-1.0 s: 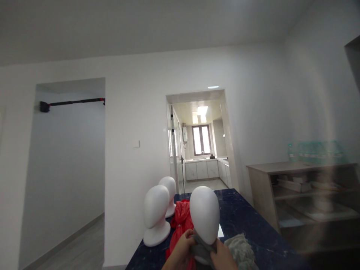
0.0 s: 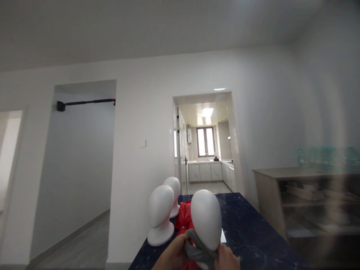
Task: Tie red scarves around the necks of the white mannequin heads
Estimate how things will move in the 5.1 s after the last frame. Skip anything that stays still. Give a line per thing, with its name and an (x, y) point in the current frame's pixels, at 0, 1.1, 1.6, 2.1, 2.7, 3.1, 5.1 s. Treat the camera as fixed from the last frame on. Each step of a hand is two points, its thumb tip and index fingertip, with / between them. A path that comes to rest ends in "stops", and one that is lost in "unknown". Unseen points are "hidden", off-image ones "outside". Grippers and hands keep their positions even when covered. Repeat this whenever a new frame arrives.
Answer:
white mannequin head: (206, 222) (206, 222) (205, 220) (207, 220) (207, 220) (208, 219) (231, 189)
grey scarf: (201, 250) (214, 261) (209, 248) (219, 256) (236, 251) (264, 259) (236, 204)
right hand: (221, 260)/(215, 249) (212, 252)/(212, 261) (212, 260)/(212, 255) outside/(226, 261) (272, 255)/(265, 246) (208, 243)/(214, 224) (238, 208)/(246, 200)

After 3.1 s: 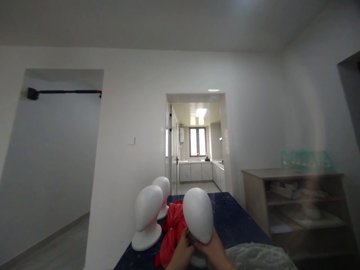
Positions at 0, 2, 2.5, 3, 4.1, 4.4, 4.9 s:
white mannequin head: (198, 220) (222, 189) stops
white mannequin head: (147, 216) (147, 216) (147, 216) (149, 214) (199, 218) stops
grey scarf: (250, 256) (225, 204) (231, 208) stops
sheer red scarf: (173, 231) (173, 231) (173, 231) (173, 231) (173, 231) (177, 235) (173, 221)
left hand: (198, 248)/(194, 226) (178, 256)/(183, 249) (128, 230)/(123, 227) (149, 228)/(141, 223) (189, 246)/(190, 231) (172, 226)/(174, 216) (164, 181)/(166, 185)
right hand: (196, 244)/(204, 224) (227, 207)/(235, 199) (222, 231)/(227, 221) (218, 238)/(217, 230) (213, 245)/(210, 232) (221, 237)/(218, 233) (232, 218)/(231, 218)

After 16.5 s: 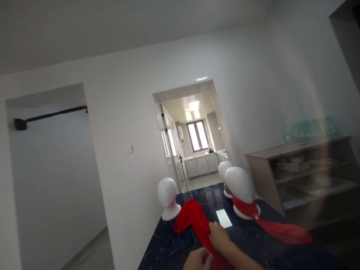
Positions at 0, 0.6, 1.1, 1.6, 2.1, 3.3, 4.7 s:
deep red scarf: (198, 223) (215, 231) (216, 235) (214, 237) (234, 240) (216, 248) (213, 244)
left hand: (209, 259)/(213, 262) (183, 230)/(182, 228) (155, 247)/(156, 242) (171, 253)/(176, 250) (163, 262)/(169, 253) outside/(203, 251) (160, 264)/(168, 260)
right hand: (212, 236)/(209, 231) (252, 251)/(254, 252) (284, 239)/(280, 240) outside/(248, 262) (261, 227)/(259, 223) (213, 239)/(209, 238) (236, 237)/(230, 233)

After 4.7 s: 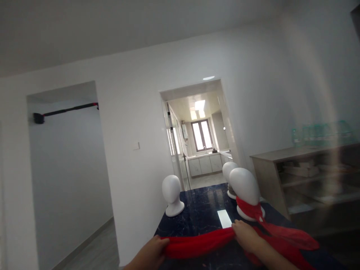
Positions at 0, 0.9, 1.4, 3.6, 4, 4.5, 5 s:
white mannequin head: (172, 194) (172, 194) (172, 193) (159, 235) stops
deep red scarf: (217, 241) (234, 237) (244, 226) (219, 206) (217, 219) (214, 224) (217, 223)
left hand: (165, 255)/(172, 252) (176, 223)/(177, 220) (177, 204)/(169, 202) (209, 207)/(210, 187) (209, 219)/(220, 214) (199, 200)/(212, 203) (207, 246)/(215, 225)
right hand: (239, 236)/(233, 232) (211, 228)/(214, 232) (223, 215)/(228, 226) (210, 196)/(212, 204) (216, 206)/(217, 212) (220, 207)/(219, 217) (219, 197)/(213, 210)

